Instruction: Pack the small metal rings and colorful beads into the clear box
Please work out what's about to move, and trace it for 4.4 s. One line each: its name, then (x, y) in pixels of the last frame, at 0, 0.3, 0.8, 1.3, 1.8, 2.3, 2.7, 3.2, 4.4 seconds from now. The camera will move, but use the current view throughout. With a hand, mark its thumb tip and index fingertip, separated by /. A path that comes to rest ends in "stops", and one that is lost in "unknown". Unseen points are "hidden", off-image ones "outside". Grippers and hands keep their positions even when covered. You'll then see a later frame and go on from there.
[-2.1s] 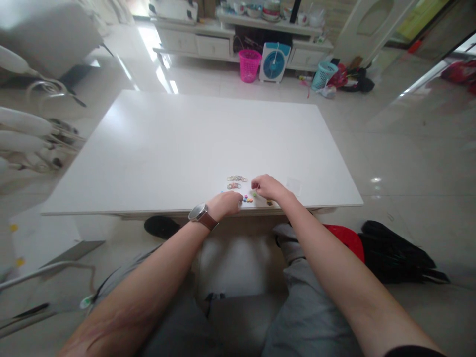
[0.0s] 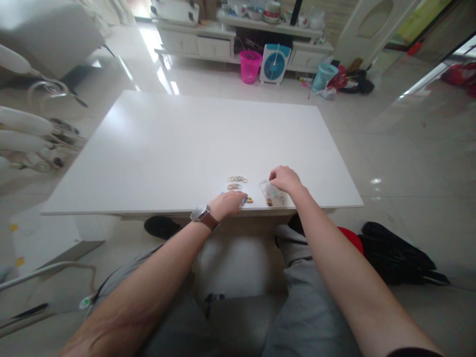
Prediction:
left hand: (239, 206)/(248, 200) (239, 204)/(246, 198) (237, 202)/(245, 194) (235, 201)/(243, 191) (230, 194)/(237, 187) (231, 194)/(237, 187) (230, 195)/(237, 188) (231, 194)/(237, 187) (255, 173)/(272, 168)
right hand: (275, 182)/(270, 182) (279, 191)/(277, 188) (278, 185)/(277, 183) (255, 186)/(252, 189) (255, 189)/(248, 192) (252, 189)/(249, 190) (253, 192)/(249, 193) (253, 194)/(248, 194) (267, 161)/(263, 187)

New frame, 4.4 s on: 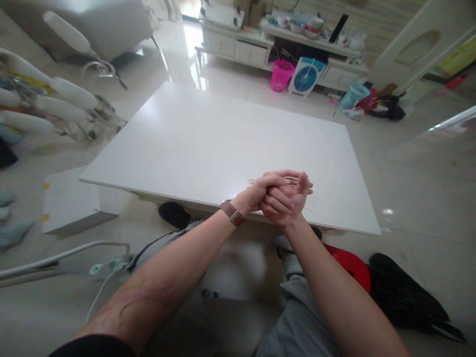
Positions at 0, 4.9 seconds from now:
left hand: (291, 181)/(304, 180) (261, 191)/(267, 188)
right hand: (305, 173)/(296, 197) (215, 217)/(229, 211)

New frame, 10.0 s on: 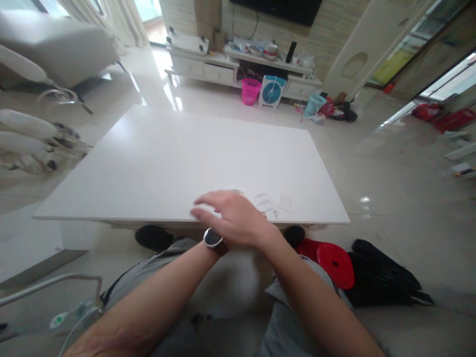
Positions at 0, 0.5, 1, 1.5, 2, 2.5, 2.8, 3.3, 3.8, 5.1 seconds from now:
small metal ring: hidden hidden hidden hidden hidden hidden hidden (234, 199) (262, 191) (247, 176)
right hand: (190, 216)/(198, 215) (158, 241)/(181, 237) (221, 178)/(219, 178) (264, 215)/(262, 208) (264, 218)/(262, 216) (268, 211)/(266, 207) (271, 212)/(269, 207) (271, 211)/(269, 206) (272, 193)/(269, 195) (248, 172)/(246, 174)

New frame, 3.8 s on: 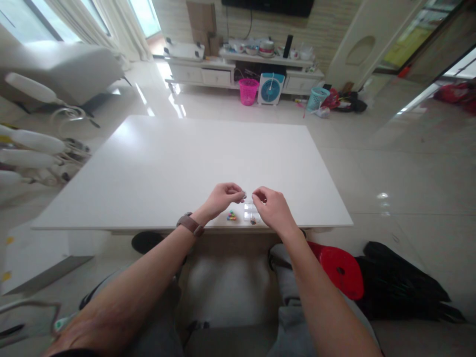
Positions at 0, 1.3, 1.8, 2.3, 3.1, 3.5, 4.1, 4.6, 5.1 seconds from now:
small metal ring: (244, 195) (221, 181) (221, 182) (224, 183) (224, 183) (224, 183) (223, 184) (237, 184) (259, 201)
left hand: (247, 195)/(243, 196) (222, 181)/(223, 178) (225, 181)/(226, 180) (226, 183)/(228, 180) (226, 184)/(228, 182) (226, 184)/(226, 182) (226, 184)/(226, 183) (229, 187)/(227, 183) (222, 187)/(225, 181)
right hand: (254, 197)/(251, 200) (219, 177)/(221, 179) (221, 184)/(222, 181) (226, 183)/(225, 181) (225, 184)/(225, 181) (223, 184)/(226, 181) (222, 184)/(223, 184) (237, 184)/(240, 181) (260, 203)/(259, 201)

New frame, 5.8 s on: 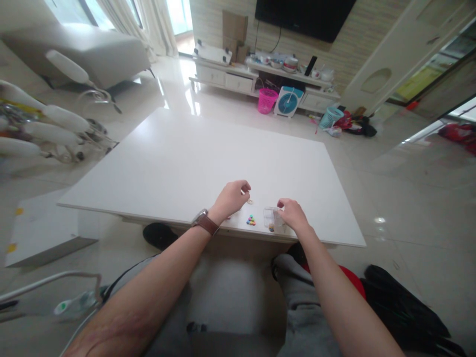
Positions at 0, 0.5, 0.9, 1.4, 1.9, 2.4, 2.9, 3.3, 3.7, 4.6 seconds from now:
small metal ring: hidden hidden hidden hidden hidden hidden hidden (241, 197) (262, 202) (270, 201)
left hand: (247, 194)/(251, 192) (241, 198)/(242, 198) (242, 198)/(243, 199) (237, 198)/(240, 199) (238, 206)/(236, 205) (237, 205)/(237, 207) (236, 202)/(239, 203) (240, 198)/(241, 200) (264, 204)/(261, 202) (275, 202)/(268, 202)
right hand: (282, 210)/(277, 209) (280, 213)/(276, 209) (278, 215)/(277, 214) (280, 214)/(278, 211) (271, 215)/(269, 211) (275, 215)/(272, 210) (275, 214)/(271, 210) (275, 214)/(272, 211) (273, 211)/(271, 209) (271, 202)/(267, 205)

